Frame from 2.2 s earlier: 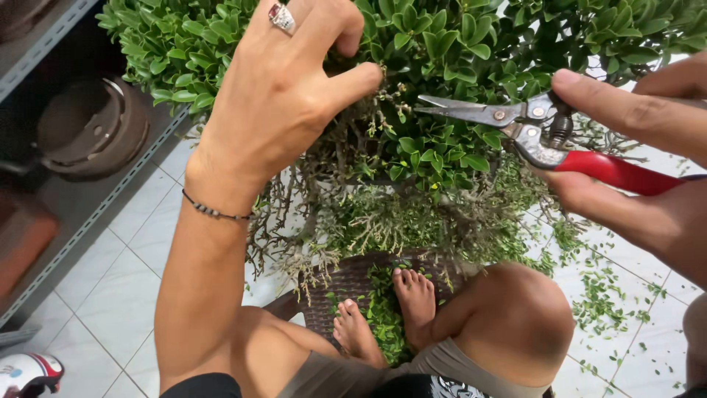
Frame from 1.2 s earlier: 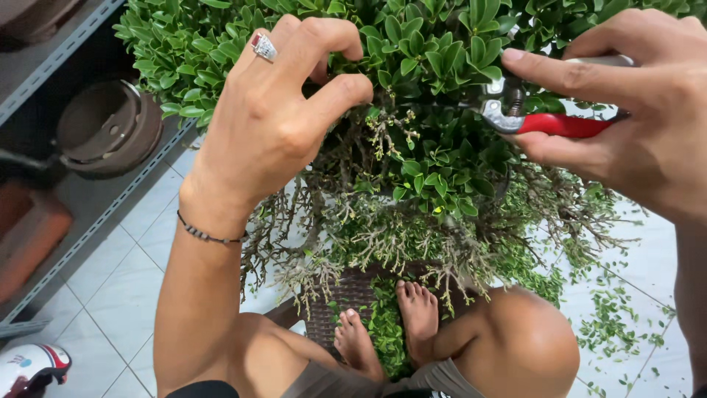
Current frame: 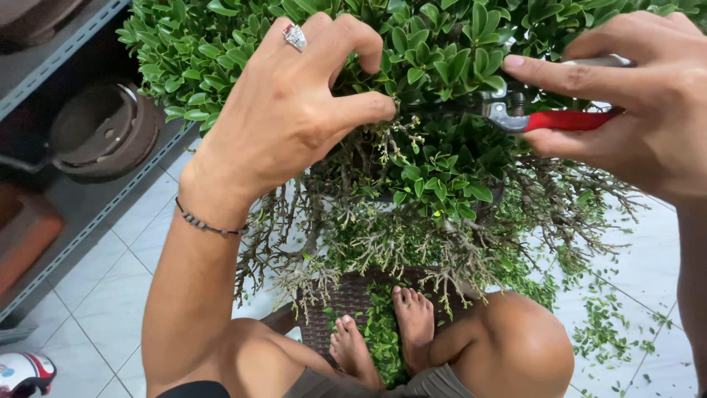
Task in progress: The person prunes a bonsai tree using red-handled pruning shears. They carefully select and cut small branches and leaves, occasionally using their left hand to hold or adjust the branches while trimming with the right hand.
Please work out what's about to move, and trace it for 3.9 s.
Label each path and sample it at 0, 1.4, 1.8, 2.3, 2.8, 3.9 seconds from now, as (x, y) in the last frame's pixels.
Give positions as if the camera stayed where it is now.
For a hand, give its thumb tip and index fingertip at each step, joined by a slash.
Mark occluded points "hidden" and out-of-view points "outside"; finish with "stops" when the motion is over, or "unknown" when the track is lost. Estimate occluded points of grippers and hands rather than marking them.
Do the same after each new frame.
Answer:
red and white handled pruning shears: (521, 104) (475, 115) (470, 109) (484, 96) (472, 96) (426, 188)
left hand: (363, 81)/(377, 108) (371, 94)/(368, 94) (361, 99)/(358, 97) (207, 177)/(213, 179) (204, 244)/(214, 255) (305, 168)/(299, 162)
right hand: (516, 130)/(516, 66) (471, 150)/(473, 70) (466, 136)/(465, 71) (488, 137)/(479, 41) (481, 132)/(462, 36) (428, 198)/(432, 165)

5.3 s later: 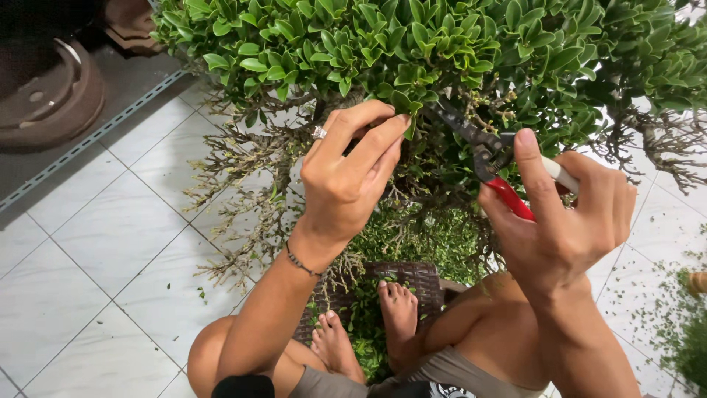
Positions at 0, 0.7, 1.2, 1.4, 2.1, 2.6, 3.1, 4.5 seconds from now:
red and white handled pruning shears: (499, 163) (499, 164) (496, 168) (495, 169) (507, 175) (462, 205) (454, 198) (445, 182)
left hand: (402, 127)/(404, 120) (403, 127)/(406, 121) (409, 131)/(416, 121) (406, 133)/(417, 123) (405, 134)/(414, 124) (403, 108)/(440, 87) (413, 114)/(416, 107) (411, 95)/(411, 85)
right hand: (499, 161)/(524, 138) (497, 156)/(520, 144) (502, 173)/(515, 148) (491, 180)/(514, 146) (500, 189)/(526, 157) (470, 224)/(457, 245) (456, 212)/(448, 234) (447, 188)/(449, 219)

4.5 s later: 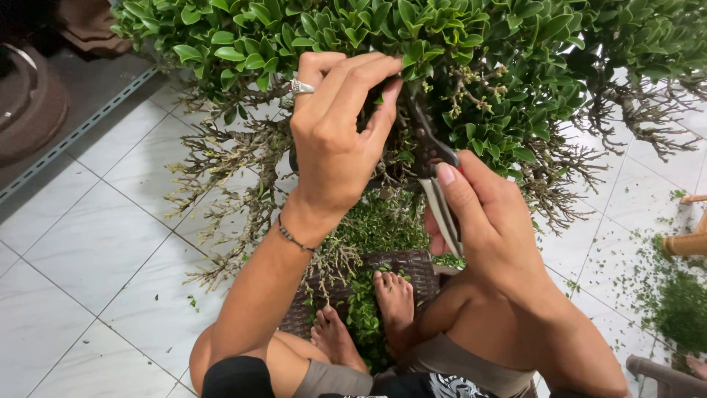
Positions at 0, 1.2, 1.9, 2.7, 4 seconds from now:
red and white handled pruning shears: (437, 166) (439, 169) (438, 184) (434, 181) (549, 122)
left hand: (398, 76)/(398, 64) (404, 68)/(401, 66) (400, 71)/(404, 59) (401, 73)/(403, 62) (398, 78)/(397, 34)
right hand: (441, 172)/(444, 203) (464, 164)/(402, 183) (455, 185)/(420, 200) (447, 182)/(419, 201) (531, 151)/(556, 78)

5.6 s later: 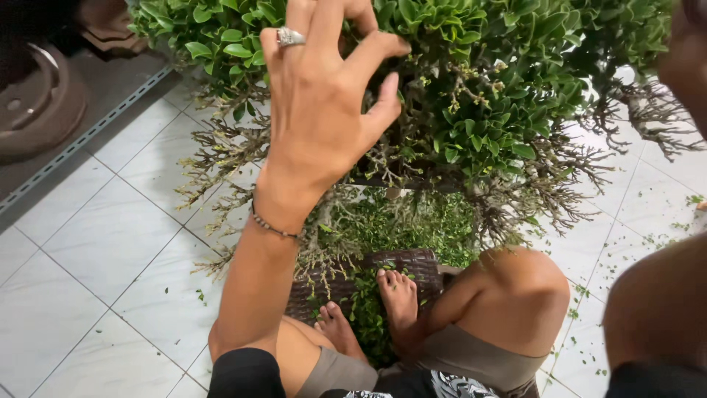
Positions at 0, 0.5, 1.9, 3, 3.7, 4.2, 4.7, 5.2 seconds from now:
red and white handled pruning shears: hidden (644, 78) (552, 175) (424, 151) (431, 151) (444, 149) (455, 158) (434, 166)
left hand: (391, 70)/(393, 51) (415, 70)/(404, 57) (339, 79)/(323, 104) (371, 105)/(370, 100) (368, 100)/(368, 96) (380, 109)/(362, 94) (389, 81)/(371, 64) (378, 85)/(366, 72)

